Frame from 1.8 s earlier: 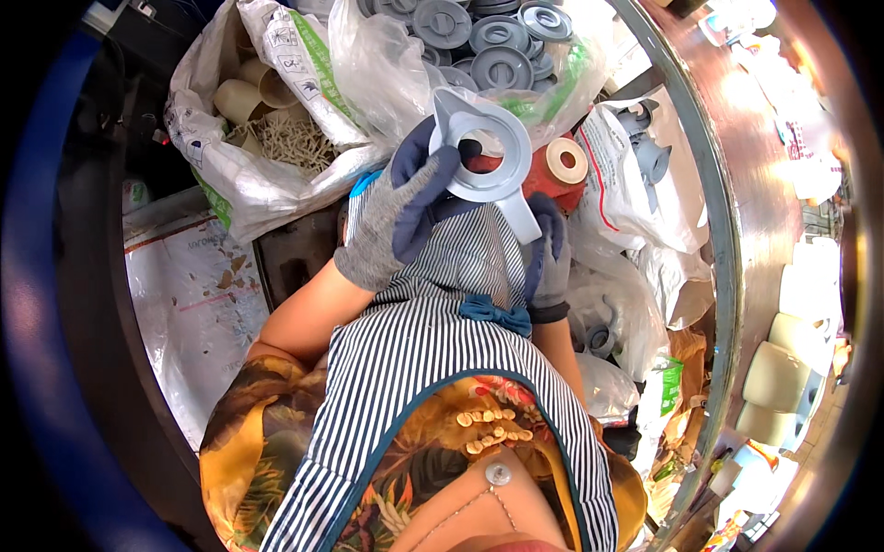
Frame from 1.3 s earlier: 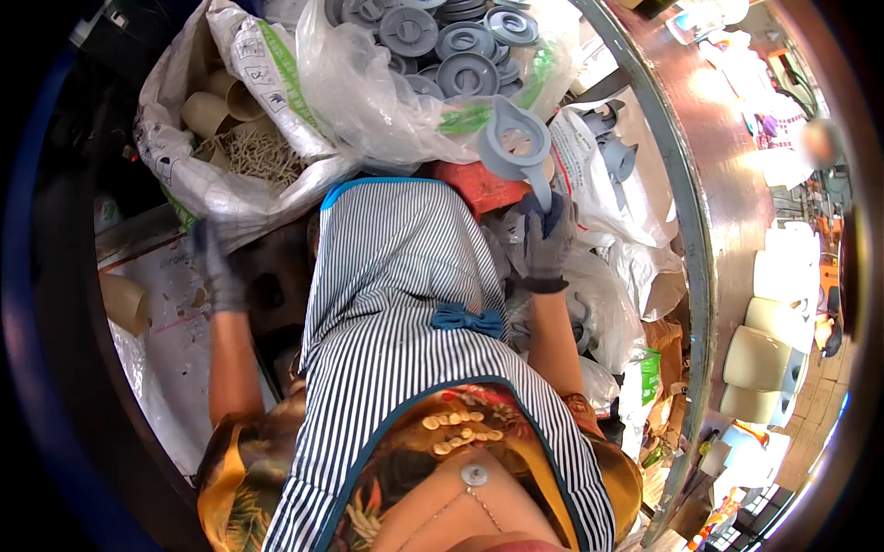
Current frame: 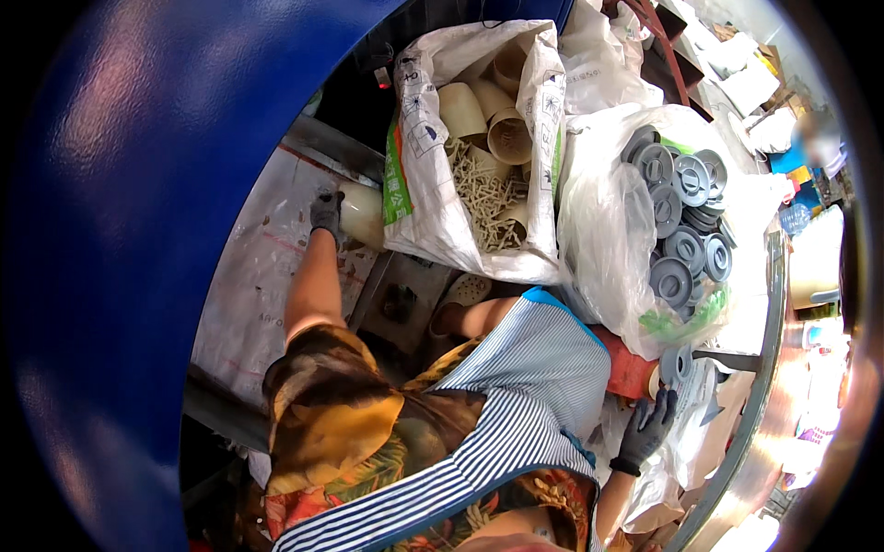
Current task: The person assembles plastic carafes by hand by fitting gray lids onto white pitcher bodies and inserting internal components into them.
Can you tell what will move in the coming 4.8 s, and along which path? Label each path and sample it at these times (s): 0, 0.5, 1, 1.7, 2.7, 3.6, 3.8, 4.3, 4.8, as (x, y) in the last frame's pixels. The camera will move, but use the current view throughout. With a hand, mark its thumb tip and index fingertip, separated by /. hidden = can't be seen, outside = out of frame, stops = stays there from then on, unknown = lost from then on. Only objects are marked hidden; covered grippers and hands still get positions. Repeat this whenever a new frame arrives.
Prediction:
gray carafe top with handle and spout: (675, 366) (690, 387) (690, 387) (690, 387) (684, 364) (627, 350) (626, 357) (618, 357) (694, 330)
cream pitcher body: (362, 214) (615, 422) (600, 415) (585, 401) (591, 393) (570, 388) (578, 395) (576, 402) (652, 390)
left hand: (346, 195)/(336, 195) (526, 393)/(540, 359) (537, 413)/(552, 398) (561, 370)/(587, 368) (586, 349)/(599, 331) (582, 336)/(601, 309) (583, 351)/(614, 324) (596, 351)/(595, 330) (653, 323)/(659, 274)
right hand: (646, 404)/(665, 392) (540, 409)/(604, 308) (544, 437)/(587, 358) (557, 428)/(596, 352) (688, 381)/(691, 359) (645, 353)/(640, 335) (635, 359)/(639, 341) (668, 370)/(679, 360) (636, 363)/(657, 359)

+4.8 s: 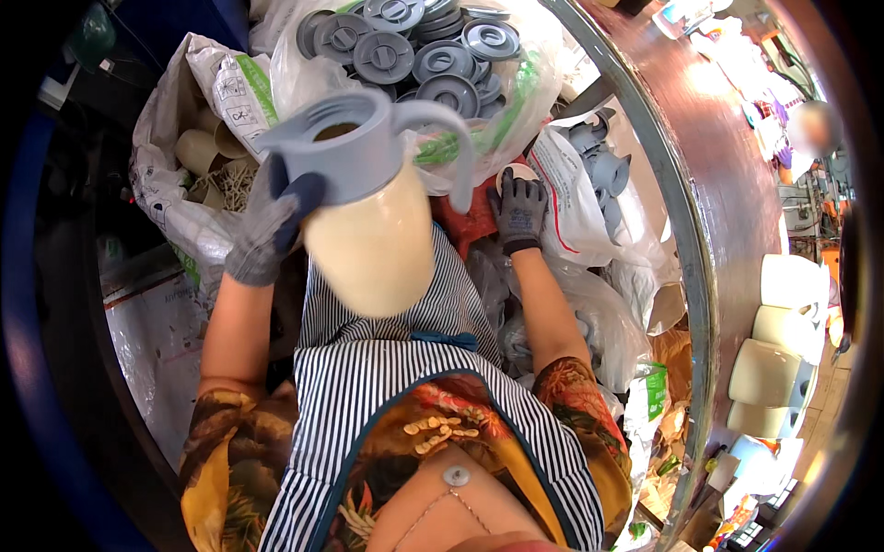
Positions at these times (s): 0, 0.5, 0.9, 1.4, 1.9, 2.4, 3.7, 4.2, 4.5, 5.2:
gray carafe top with handle and spout: (343, 145) (509, 148) (517, 162) (377, 152) (238, 236) (237, 252) (205, 310) (732, 204) hidden hidden
cream pitcher body: (370, 244) (485, 194) (472, 187) (434, 180) (310, 213) (314, 216) (333, 279) (657, 253) hidden hidden
tan cylindrical tapping block with center hole: (517, 178) (713, 155) (596, 154) (518, 176) (516, 182) stops
round gray screw-in base cap: hidden hidden hidden (399, 106) (399, 106) (384, 107) (358, 404) hidden hidden hidden
left hand: (318, 184)/(319, 131) (506, 192)/(497, 115) (503, 101)/(495, 54) (390, 164)/(391, 121) (229, 236)/(215, 214) (232, 239)/(222, 218) (197, 265)/(196, 218) (430, 282)/outside (436, 238)/(460, 170) (388, 275)/(397, 231)
right hand: (490, 193)/(507, 171) (700, 182)/(731, 151) (616, 157)/(621, 134) (508, 189)/(520, 174) (422, 134)/(435, 105) (404, 143)/(410, 112) (410, 295)/(441, 211) (717, 293)/(715, 288) (787, 240)/(807, 248) (553, 351)/(573, 347)

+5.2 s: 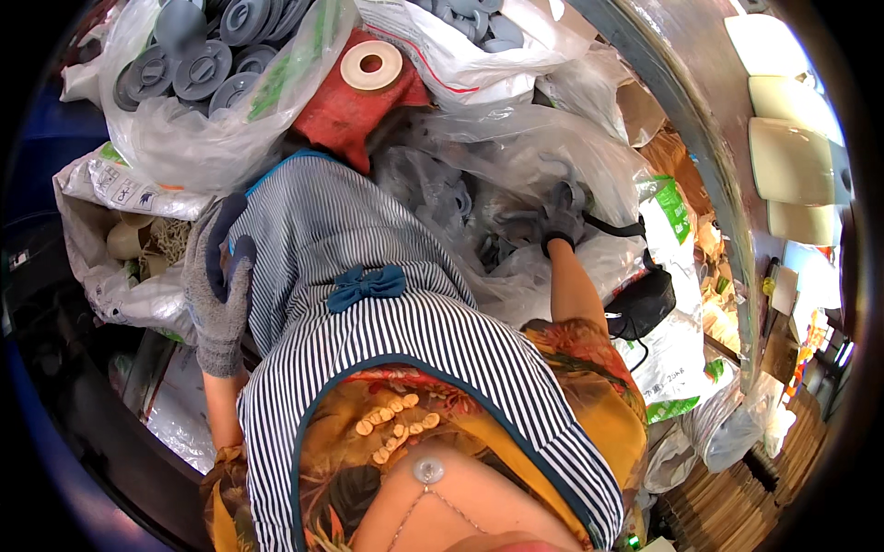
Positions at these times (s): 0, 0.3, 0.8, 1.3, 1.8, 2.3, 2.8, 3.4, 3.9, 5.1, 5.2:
gray carafe top with handle and spout: (552, 207) (485, 142) (315, 144) (253, 117) (226, 106) (339, 34) (357, 39) (377, 48) (378, 48) (361, 38) (361, 42)
left hand: (244, 249)/(229, 202) (305, 228)/(300, 179) (219, 297)/(263, 223) (255, 218)/(238, 172) (178, 222)/(206, 155) outside outside (172, 308)/(162, 295) (189, 333)/(188, 335) (232, 378)/(216, 411) (219, 377)/(198, 409)
right hand: (540, 207)/(562, 193) (504, 181)/(514, 135) (310, 132)/(274, 103) (303, 101)/(285, 58) (274, 182)/(259, 127) (369, 84)/(339, 75) (394, 84)/(372, 82) (397, 69)/(420, 50) (396, 69)/(424, 46) (311, 63)/(307, 28) (300, 74)/(294, 38)

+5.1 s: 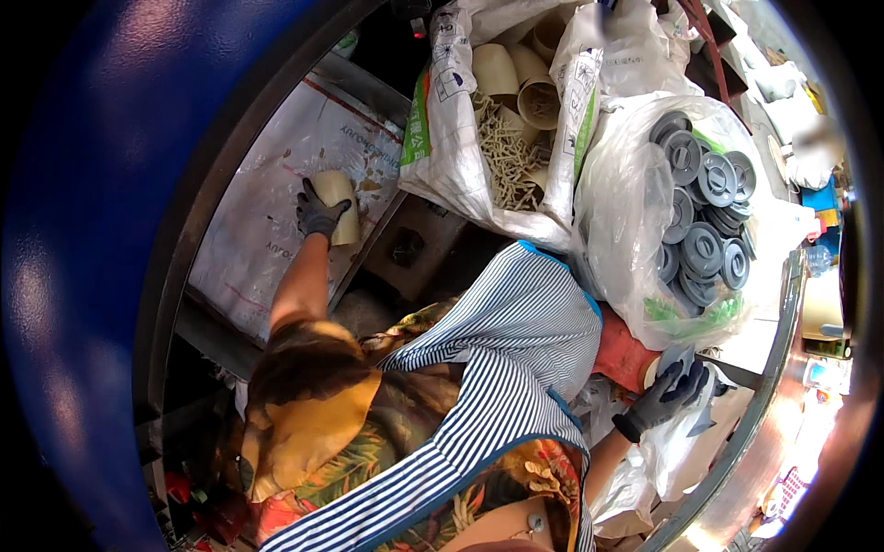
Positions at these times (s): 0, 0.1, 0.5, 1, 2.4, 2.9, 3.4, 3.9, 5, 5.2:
gray carafe top with handle and spout: (677, 364) (676, 370) (677, 365) (677, 365) (677, 365) (651, 333) (622, 316) (613, 319) (588, 315) (580, 294)
cream pitcher body: (336, 206) (345, 193) (587, 334) (564, 358) (546, 345) (552, 355) (555, 357) (547, 357) (540, 362) (538, 346)
thin cream plastic sprue: hidden hidden (612, 311) (610, 330) hidden hidden hidden hidden hidden hidden
left hand: (351, 203)/(307, 175) (359, 194)/(316, 159) (524, 375)/(578, 251) (566, 361)/(585, 349) (576, 307)/(588, 304) (597, 313)/(602, 309) (613, 310)/(627, 302) (609, 289)/(612, 307) (591, 319)/(601, 303) (564, 294)/(581, 267)
right hand: (679, 369)/(700, 363) (677, 370)/(699, 364) (566, 404)/(650, 300) (542, 387)/(603, 324) (610, 387)/(632, 354) (676, 375)/(665, 365) (649, 350)/(639, 340) (638, 350)/(634, 338) (614, 348)/(624, 332) (648, 354)/(671, 359)

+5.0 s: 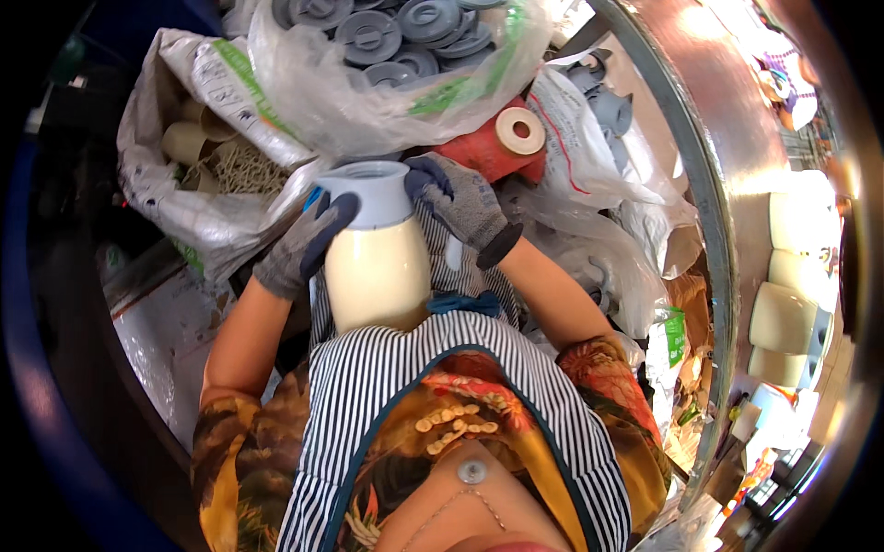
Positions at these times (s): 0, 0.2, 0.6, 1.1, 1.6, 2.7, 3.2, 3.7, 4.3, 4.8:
tan cylindrical tapping block with center hole: (519, 132) (517, 121) (544, 141) (515, 47) (567, 181) (514, 115) stops
gray carafe top with handle and spout: (369, 195) (345, 191) (385, 54) (486, 107) (531, 81) (194, 247) (227, 233) (227, 257) (628, 122) hidden
cream pitcher body: (377, 275) (369, 261) (431, 135) (479, 156) (469, 115) (240, 168) (332, 195) (359, 239) (563, 214) hidden
round gray screw-in base cap: (389, 76) (389, 76) (389, 76) (389, 76) (389, 76) (392, 78) (446, 139) (494, 211) hidden hidden
left hand: (355, 202)/(364, 175) (317, 219)/(316, 181) (379, 97)/(352, 54) (498, 137)/(477, 66) (575, 133)/(563, 91) (184, 252)/(175, 243) (217, 183)/(236, 176) (208, 190)/(229, 175) (407, 237)/(358, 25) (361, 184)/(367, 116)
right hand: (416, 184)/(416, 160) (489, 133)/(513, 110) (526, 132)/(544, 128) (525, 61)/(543, 24) (596, 160)/(589, 147) (391, 90)/(392, 68) (458, 232)/(457, 113) (455, 282)/(464, 172) (636, 234)/(644, 197) (779, 194)/(791, 193)

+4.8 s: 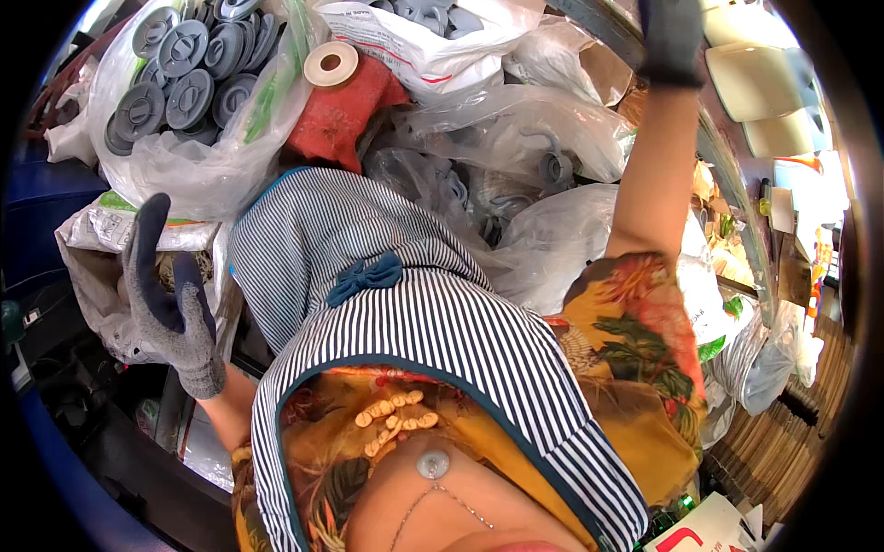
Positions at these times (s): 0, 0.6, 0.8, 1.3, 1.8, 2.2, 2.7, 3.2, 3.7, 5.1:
gray carafe top with handle and spout: hidden hidden (511, 237) (384, 137) (204, 222) (174, 264) (149, 322) (246, 83) (229, 109) (229, 109)
left hand: (179, 254)/(151, 208) (227, 266)/(214, 233) (236, 270)/(221, 236) (275, 179)/(287, 155) (217, 179)/(262, 166) (188, 217)/(218, 202) (189, 259)/(199, 233) (199, 314)/(191, 294) (242, 314)/(226, 314) (234, 427)/(237, 425)
right hand: outside (486, 244)/(499, 229) (512, 219)/(529, 202) (430, 104)/(417, 114) (297, 103)/(298, 131) (186, 153)/(193, 214) (248, 282)/(207, 205) (320, 63)/(326, 19) (314, 136)/(311, 99) (287, 246)/(259, 220)

